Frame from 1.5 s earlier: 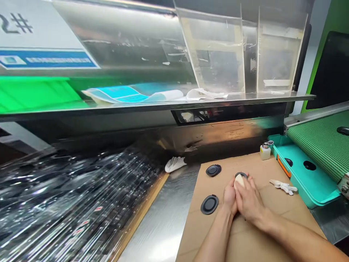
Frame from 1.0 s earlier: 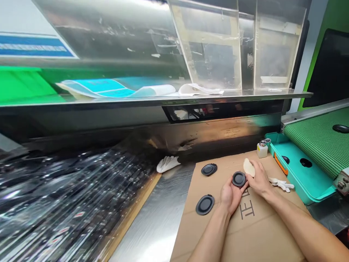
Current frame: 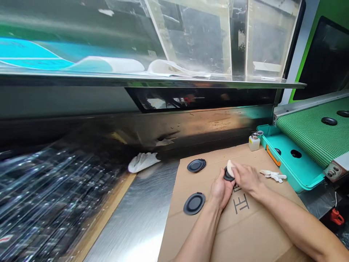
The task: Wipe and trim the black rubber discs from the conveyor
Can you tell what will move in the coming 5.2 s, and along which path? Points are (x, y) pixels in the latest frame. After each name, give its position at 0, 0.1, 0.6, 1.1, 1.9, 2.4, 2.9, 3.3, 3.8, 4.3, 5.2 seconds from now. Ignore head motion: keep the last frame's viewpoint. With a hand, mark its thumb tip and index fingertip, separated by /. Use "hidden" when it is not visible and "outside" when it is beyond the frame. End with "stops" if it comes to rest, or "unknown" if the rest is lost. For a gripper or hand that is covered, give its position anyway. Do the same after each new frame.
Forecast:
cream half-round sponge pad: (230, 168) (234, 163) (233, 165) (237, 177) (245, 181) (251, 169) (239, 171) (251, 161) (235, 184) (246, 167) (264, 176)
right hand: (235, 168)/(233, 160) (234, 168)/(233, 159) (234, 169)/(234, 160) (234, 172)/(232, 163) (236, 176)/(232, 175) (239, 168)/(234, 164) (235, 167)/(234, 159) (242, 161)/(241, 155) (231, 175)/(226, 173) (235, 167)/(233, 162) (259, 166)/(260, 161)

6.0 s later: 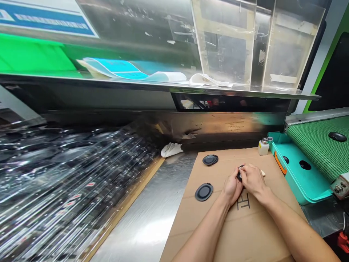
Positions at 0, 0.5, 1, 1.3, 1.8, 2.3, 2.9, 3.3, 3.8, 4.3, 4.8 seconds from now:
crumpled white wiping cloth: (243, 167) (243, 166) (242, 169) (242, 170) (243, 169) hidden hidden hidden hidden (247, 170) (244, 184)
right hand: (242, 171)/(240, 174) (242, 169)/(241, 172) (236, 175)/(234, 179) (243, 175)/(242, 177) (245, 169)/(243, 172) (236, 178)/(233, 180) (238, 176)/(237, 179) (242, 178)/(241, 182) (240, 181)/(239, 185) (245, 170)/(244, 173) (239, 174)/(236, 178)

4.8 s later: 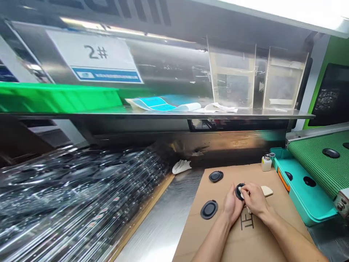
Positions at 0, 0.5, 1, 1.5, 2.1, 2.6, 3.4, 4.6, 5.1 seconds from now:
black rubber disc: (240, 191) (234, 188) (236, 188) (239, 189) (239, 190) (239, 189) (239, 192) stops
cream half-round sponge pad: (267, 191) (255, 189) (244, 188) (245, 192) (248, 184) (238, 196) (249, 185) (266, 188) (266, 188)
crumpled white wiping cloth: (246, 200) (256, 215) (256, 215) (256, 215) (256, 215) (256, 215) (256, 215) (242, 189) (244, 186)
left hand: (238, 184)/(245, 183) (229, 183)/(235, 180) (231, 184)/(236, 178) (236, 183)/(242, 179) (234, 184)/(240, 180) (235, 184)/(245, 180) (233, 184)/(239, 181) (236, 184)/(242, 182) (237, 185)/(242, 182)
right hand: (243, 191)/(240, 195) (252, 201)/(251, 202) (249, 184)/(247, 187) (245, 189)/(244, 191) (248, 185)/(248, 179) (239, 193)/(235, 188) (252, 184)/(251, 181) (244, 192)/(243, 195) (247, 186)/(247, 190)

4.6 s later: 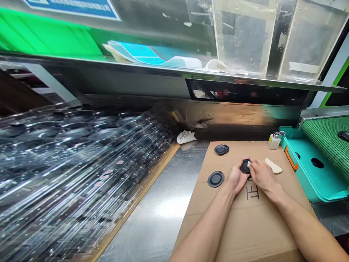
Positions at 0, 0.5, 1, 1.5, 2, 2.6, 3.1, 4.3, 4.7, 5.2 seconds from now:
black rubber disc: (245, 167) (248, 167) (246, 166) (239, 163) (236, 160) (249, 171) (251, 172) (250, 171) (252, 173) (240, 164)
crumpled white wiping cloth: (249, 164) (251, 161) (248, 164) (264, 179) (264, 179) (254, 174) (260, 183) (258, 184) (260, 188) (262, 188)
left hand: (242, 159)/(248, 157) (243, 160)/(249, 158) (241, 160)/(246, 155) (235, 159)/(239, 155) (231, 154)/(237, 155) (247, 160)/(252, 170) (249, 162)/(251, 175) (245, 163)/(248, 174) (245, 162)/(249, 170) (233, 159)/(241, 157)
right hand: (250, 167)/(249, 170) (253, 162)/(253, 165) (249, 167)/(247, 170) (261, 160)/(263, 164) (258, 167)/(259, 164) (254, 166)/(251, 168) (254, 167)/(252, 170) (253, 167)/(251, 168) (253, 168)/(252, 171) (256, 170)/(255, 174)

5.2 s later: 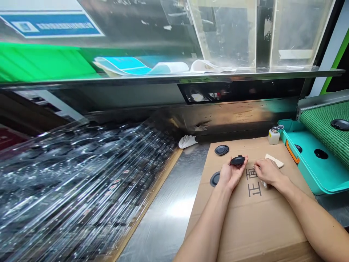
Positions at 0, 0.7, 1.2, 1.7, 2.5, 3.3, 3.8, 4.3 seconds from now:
black rubber disc: (237, 162) (243, 160) (243, 161) (250, 177) (218, 177) stops
black rubber disc: (340, 124) (340, 124) (340, 124) (340, 124) (340, 124) (340, 124) (312, 126) hidden
crumpled white wiping cloth: (264, 183) (265, 184) (265, 183) (266, 182) (262, 184) (259, 189) (260, 177) (260, 164)
left hand: (233, 157)/(241, 154) (252, 164)/(236, 147) (250, 161)/(243, 152) (257, 181)/(255, 171) (223, 180)/(220, 165) (318, 130)/(310, 125) (314, 132)/(308, 120) unknown
right hand: (257, 166)/(257, 170) (257, 166)/(256, 169) (256, 166)/(256, 169) (257, 166)/(256, 168) (256, 167)/(255, 170) (252, 177)/(248, 176) unknown

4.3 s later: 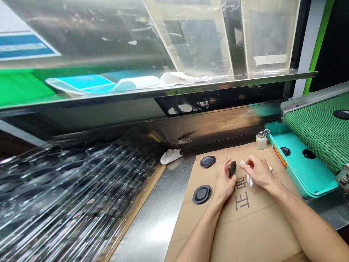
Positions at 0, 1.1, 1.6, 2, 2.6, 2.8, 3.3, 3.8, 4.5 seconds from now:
black rubber disc: hidden (235, 169) (235, 172) (230, 168) (225, 169) (224, 169) (227, 167) (226, 168) (228, 170)
cream half-round sponge pad: (270, 168) (270, 168) (270, 168) (270, 168) (259, 165) (258, 164) (262, 165) stops
crumpled white wiping cloth: (247, 173) (237, 196) (241, 167) (237, 185) (253, 181) (253, 181) (262, 130) (246, 136) (229, 161)
right hand: (242, 168)/(244, 168) (234, 171)/(234, 173) (240, 168)/(240, 170) (237, 174)/(236, 177) (257, 169)/(259, 161) (256, 167)/(258, 160) (263, 135)/(263, 133) (245, 139)/(246, 138) (230, 166)/(228, 166)

